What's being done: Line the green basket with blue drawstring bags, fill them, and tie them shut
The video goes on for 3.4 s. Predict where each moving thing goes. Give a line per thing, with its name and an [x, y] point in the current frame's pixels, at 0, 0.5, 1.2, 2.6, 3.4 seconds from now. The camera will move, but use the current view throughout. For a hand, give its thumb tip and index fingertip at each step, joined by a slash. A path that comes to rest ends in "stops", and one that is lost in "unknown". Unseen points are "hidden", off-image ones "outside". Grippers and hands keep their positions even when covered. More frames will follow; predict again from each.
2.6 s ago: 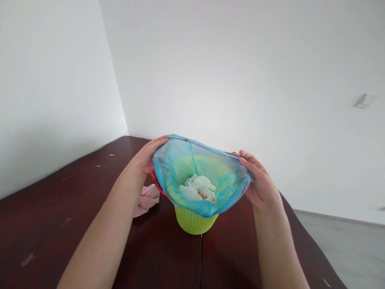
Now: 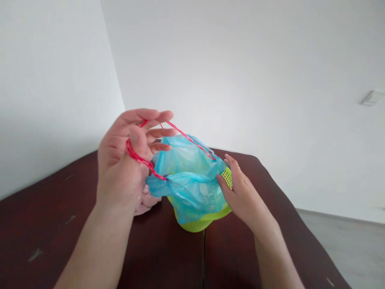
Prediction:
blue trash bag with red drawstring: [189, 183] [179, 201] [197, 199] [199, 197] [190, 201]
right hand: [217, 175]/[223, 154] [187, 262]/[202, 165] [221, 176]/[211, 190] [245, 158]/[234, 175] [199, 192]/[203, 177]

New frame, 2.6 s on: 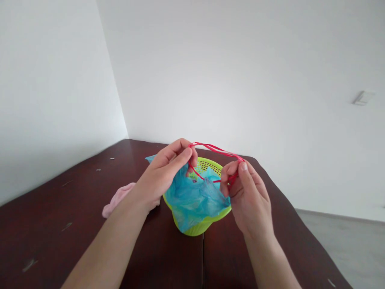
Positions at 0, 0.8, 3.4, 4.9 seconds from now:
blue trash bag with red drawstring: [196, 199] [186, 203] [209, 196] [204, 219]
left hand: [198, 149]/[194, 159] [198, 162]/[194, 170] [212, 202]/[214, 158] [223, 199]/[229, 188]
right hand: [240, 160]/[230, 177] [196, 194]/[200, 180] [376, 192]/[316, 160] [202, 192]/[206, 167]

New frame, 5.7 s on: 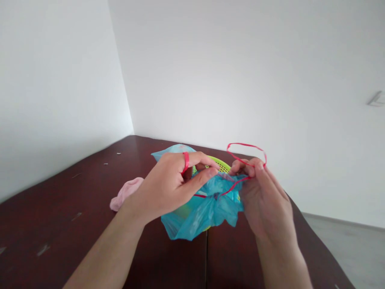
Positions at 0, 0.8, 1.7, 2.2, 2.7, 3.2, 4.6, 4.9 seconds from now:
blue trash bag with red drawstring: [202, 210] [194, 207] [216, 198] [231, 202] [228, 208] [231, 211] [228, 210] [195, 186]
left hand: [218, 170]/[218, 174] [130, 133]/[176, 142] unknown
right hand: [257, 159]/[249, 177] [177, 231]/[183, 176] [240, 180]/[235, 187] [280, 169]/[270, 175] [297, 163]/[289, 176] [239, 181]/[230, 170] [277, 222]/[237, 179] [260, 218]/[230, 175]

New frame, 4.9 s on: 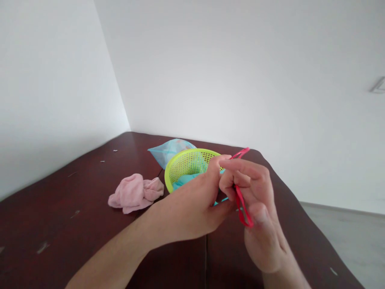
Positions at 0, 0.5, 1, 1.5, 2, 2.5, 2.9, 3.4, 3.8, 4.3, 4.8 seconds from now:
blue trash bag with red drawstring: [188, 181] [216, 203] [219, 198] [218, 197] [183, 180] [215, 198] [210, 190] [199, 193] [210, 202] [224, 204] [216, 203]
right hand: [253, 212]/[223, 169] [229, 244]/[204, 163] [251, 212]/[220, 146] [232, 171]/[220, 160] [241, 164]/[230, 161] [226, 162]/[227, 168] [234, 175]/[241, 174] [225, 191]/[230, 193] [222, 176]/[212, 170] [230, 176]/[219, 173] [252, 166]/[235, 155]

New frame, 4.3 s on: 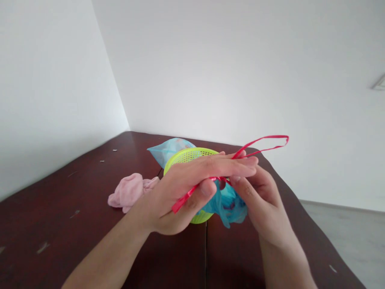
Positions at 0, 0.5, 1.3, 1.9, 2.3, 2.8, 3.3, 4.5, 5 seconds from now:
blue trash bag with red drawstring: [223, 202] [214, 201] [223, 198] [208, 183] [205, 184] [205, 186] [202, 179] [203, 214] [206, 209]
left hand: [216, 188]/[241, 186] [215, 162]/[243, 167] [228, 182]/[225, 137] [193, 137]/[190, 153] [181, 119]/[170, 145] [202, 140]/[203, 158] [179, 122]/[191, 138] [239, 197]/[210, 179] [232, 174]/[222, 177]
right hand: [229, 174]/[218, 171] [251, 163]/[234, 152] [224, 169]/[224, 157] [258, 145]/[246, 161] [260, 143]/[252, 159] [268, 145]/[268, 155] [309, 155]/[312, 159] [250, 172]/[241, 163] [214, 175]/[217, 147]

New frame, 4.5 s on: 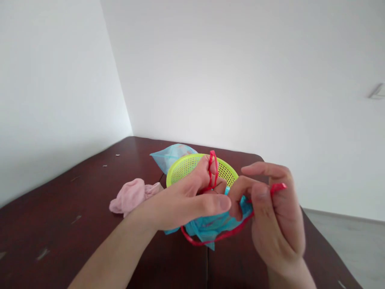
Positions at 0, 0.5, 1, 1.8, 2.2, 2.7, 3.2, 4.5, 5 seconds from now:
blue trash bag with red drawstring: [208, 223] [210, 218] [207, 208] [199, 214] [200, 211] [205, 213] [193, 220] [207, 214] [207, 212]
left hand: [243, 207]/[215, 188] [235, 183]/[226, 186] [213, 154]/[201, 177] [221, 159]/[233, 167] [199, 141]/[210, 156] [217, 150]/[211, 170] [205, 144]/[207, 159] [226, 153]/[220, 169] [222, 165]/[214, 177]
right hand: [254, 181]/[244, 173] [217, 183]/[220, 156] [239, 168]/[235, 183] [181, 218]/[192, 170] [224, 182]/[220, 199] [232, 175]/[222, 188] [198, 202]/[191, 216] [225, 176]/[211, 179] [222, 177]/[217, 190]

